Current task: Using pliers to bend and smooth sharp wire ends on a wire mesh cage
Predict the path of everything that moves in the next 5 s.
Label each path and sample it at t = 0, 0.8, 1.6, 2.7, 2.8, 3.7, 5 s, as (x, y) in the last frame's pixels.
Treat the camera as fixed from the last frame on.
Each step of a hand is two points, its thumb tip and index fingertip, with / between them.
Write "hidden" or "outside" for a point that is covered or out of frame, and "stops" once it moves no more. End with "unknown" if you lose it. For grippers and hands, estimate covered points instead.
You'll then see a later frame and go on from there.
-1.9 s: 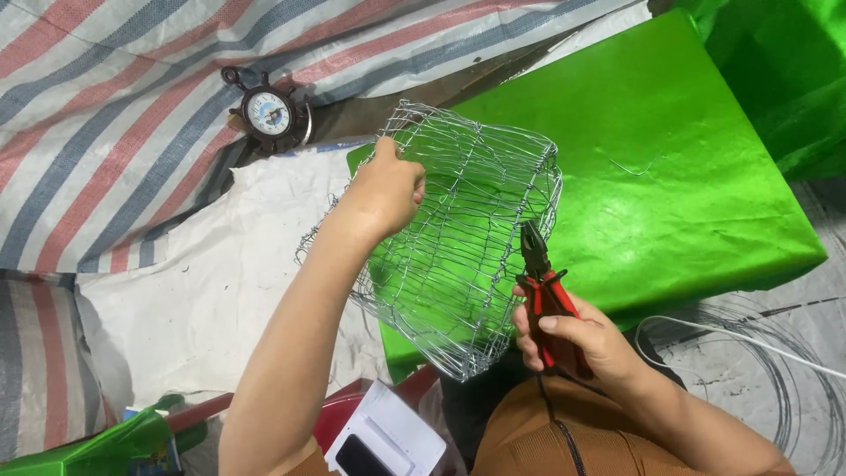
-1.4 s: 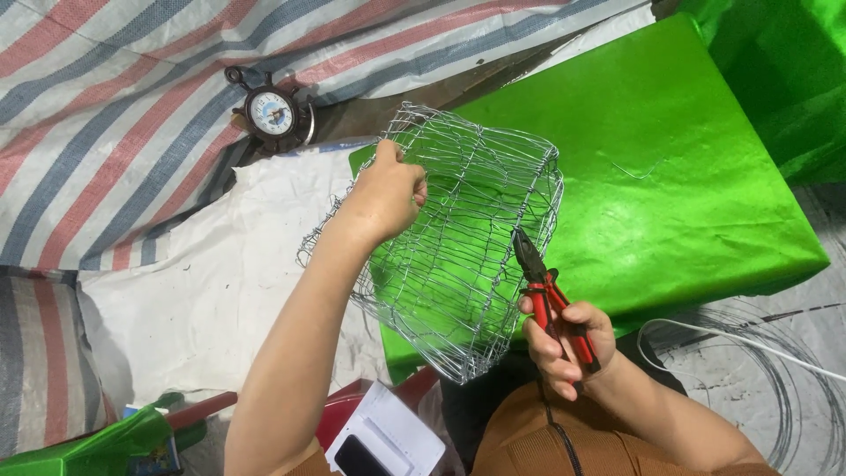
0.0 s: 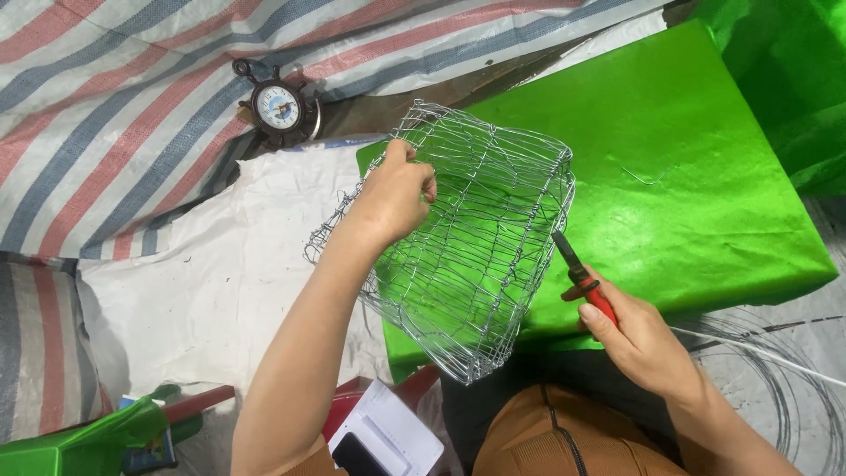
red and black pliers: (583, 280) (590, 272) (579, 269) (566, 267) (565, 267) (584, 269) (603, 251)
left hand: (412, 212)/(423, 208) (417, 202)/(425, 202) (415, 202)/(428, 201) (420, 197)/(433, 203) (419, 197)/(432, 203) (421, 199)/(433, 205) (428, 200)/(435, 204)
right hand: (586, 311)/(572, 275) (595, 301)/(583, 259) (589, 273)/(585, 254) (562, 297)/(573, 263) (568, 299)/(571, 267) (599, 278)/(568, 284) (622, 267)/(612, 213)

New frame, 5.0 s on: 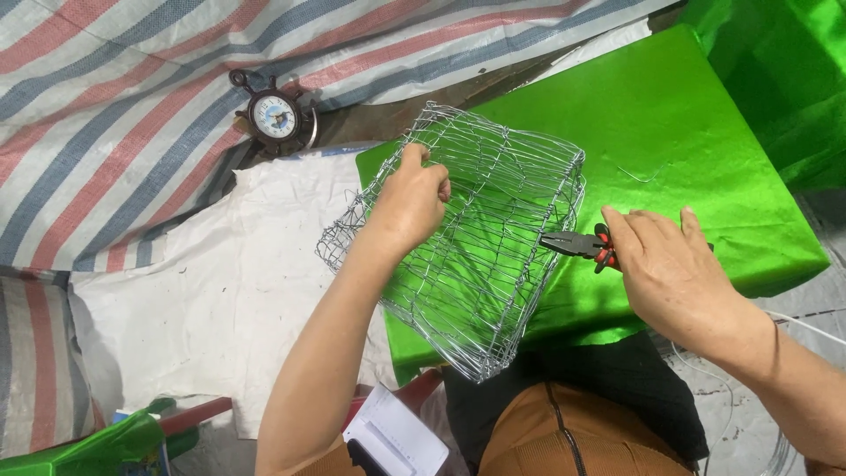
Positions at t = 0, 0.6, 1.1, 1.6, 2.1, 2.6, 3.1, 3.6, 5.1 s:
wire mesh cage: (467, 241) (467, 240) (465, 242) (452, 229) (452, 229) (458, 231) (457, 230) (454, 227) (471, 190)
red and black pliers: (603, 247) (604, 245) (603, 250) (597, 279) (583, 276) (581, 270) (618, 179) (618, 177) (645, 287)
left hand: (431, 200)/(438, 204) (432, 201)/(439, 205) (419, 199)/(429, 197) (552, 339)/(566, 312) (572, 369)/(575, 340) (492, 336)/(427, 321) (485, 342)/(406, 322) (473, 345)/(430, 331) (397, 291)/(355, 236)
right hand: (622, 262)/(611, 210) (628, 263)/(614, 207) (617, 271)/(610, 224) (592, 298)/(584, 296) (582, 295)/(577, 293) (585, 287)/(576, 285) (628, 178)/(601, 161) (632, 178)/(599, 163) (636, 303)/(618, 283)

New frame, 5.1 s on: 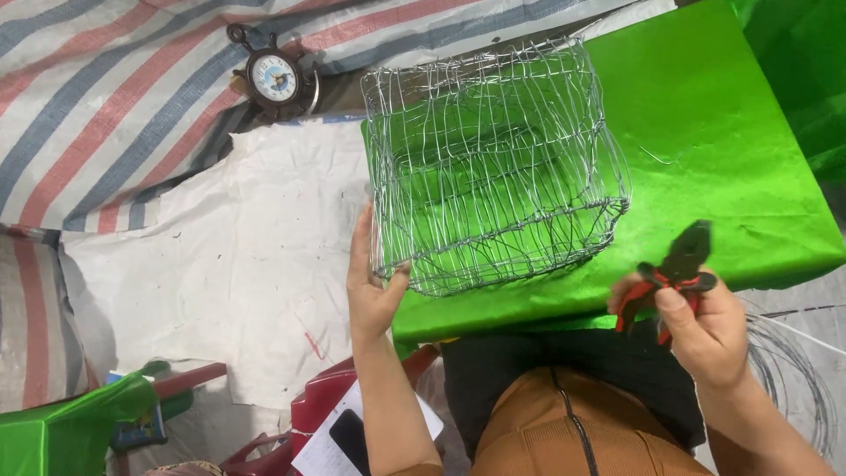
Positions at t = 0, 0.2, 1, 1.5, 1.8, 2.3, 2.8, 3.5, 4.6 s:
red and black pliers: (671, 282) (596, 295) (558, 282) (560, 278) (568, 277) (576, 277) (575, 267) (569, 270) (566, 268)
left hand: (403, 273)/(363, 213) (404, 280)/(345, 237) (563, 350)/(572, 336) (574, 342)/(574, 364) (594, 344)/(596, 360) (613, 342)/(612, 356) (614, 331)/(611, 342) (552, 320)/(555, 315) (504, 235)/(485, 213)
right hand: (660, 298)/(641, 276) (601, 316)/(583, 300) (573, 290)/(560, 302) (605, 294)/(563, 278) (617, 292)/(576, 275) (624, 283)/(578, 272) (622, 274)/(576, 264) (612, 284)/(562, 272) (597, 282)/(554, 275)

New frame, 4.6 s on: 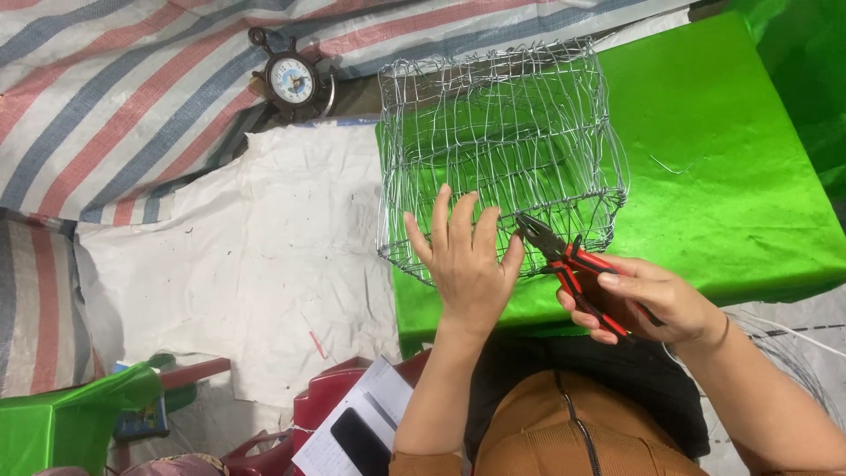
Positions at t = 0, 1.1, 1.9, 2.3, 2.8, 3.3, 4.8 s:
red and black pliers: (574, 266) (564, 253) (575, 269) (563, 278) (556, 285) (563, 281) (558, 269)
left hand: (513, 233)/(496, 211) (533, 240)/(514, 229) (514, 232)/(488, 200) (507, 237)/(495, 210) (506, 255)/(504, 248) (504, 229)/(503, 217) (504, 228)/(505, 215)
right hand: (604, 281)/(562, 273) (560, 286)/(566, 232) (584, 291)/(573, 283) (574, 300)/(575, 298) (571, 308)/(560, 301) (579, 304)/(567, 293) (578, 290)/(565, 280)

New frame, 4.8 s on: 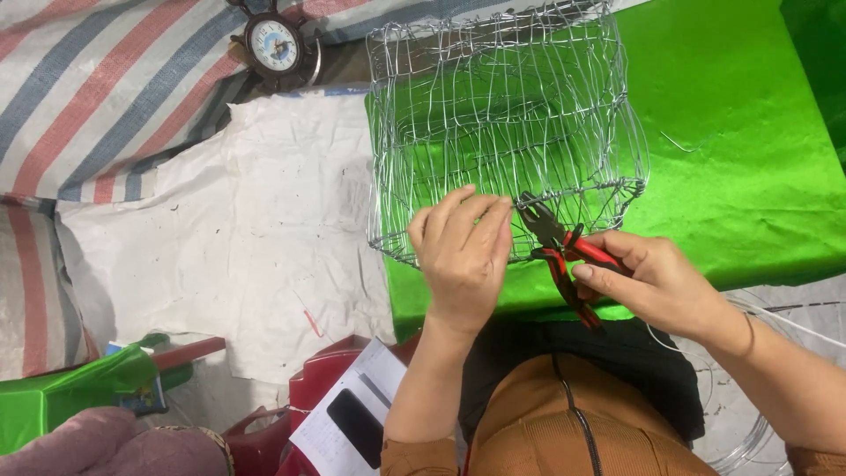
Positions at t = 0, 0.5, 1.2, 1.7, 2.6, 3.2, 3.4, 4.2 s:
red and black pliers: (562, 254) (565, 269) (577, 272) (560, 263) (560, 261) (562, 258) (563, 256) (561, 249)
right hand: (583, 276)/(570, 265) (589, 292)/(576, 284) (610, 275)/(560, 273) (586, 265)/(551, 269) (583, 256)/(562, 279) (581, 257)/(561, 280) (580, 257)/(562, 279) (556, 261)/(568, 263)

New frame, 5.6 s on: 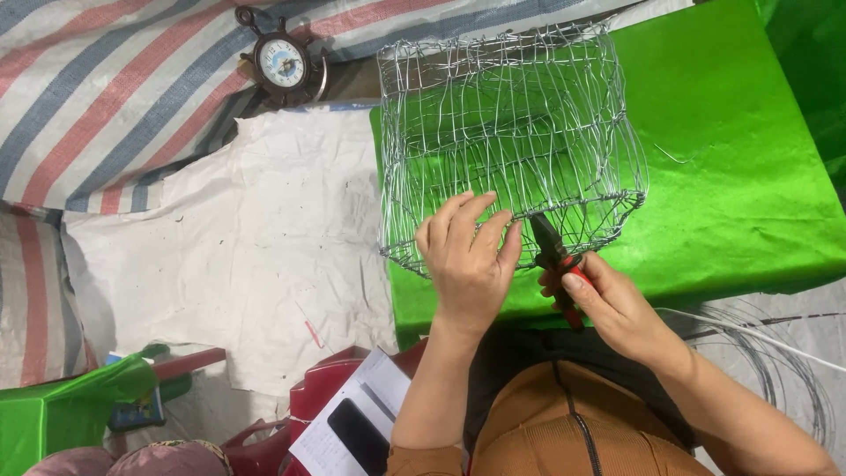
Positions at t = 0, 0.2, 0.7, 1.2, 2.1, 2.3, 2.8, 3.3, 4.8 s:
right hand: (562, 272)/(552, 292) (565, 274)/(556, 294) (567, 273)/(561, 294) (566, 272)/(561, 293) (569, 264)/(570, 279) (569, 261)/(569, 276) (575, 259)/(568, 277) (578, 258)/(565, 276) (561, 261)/(550, 272)

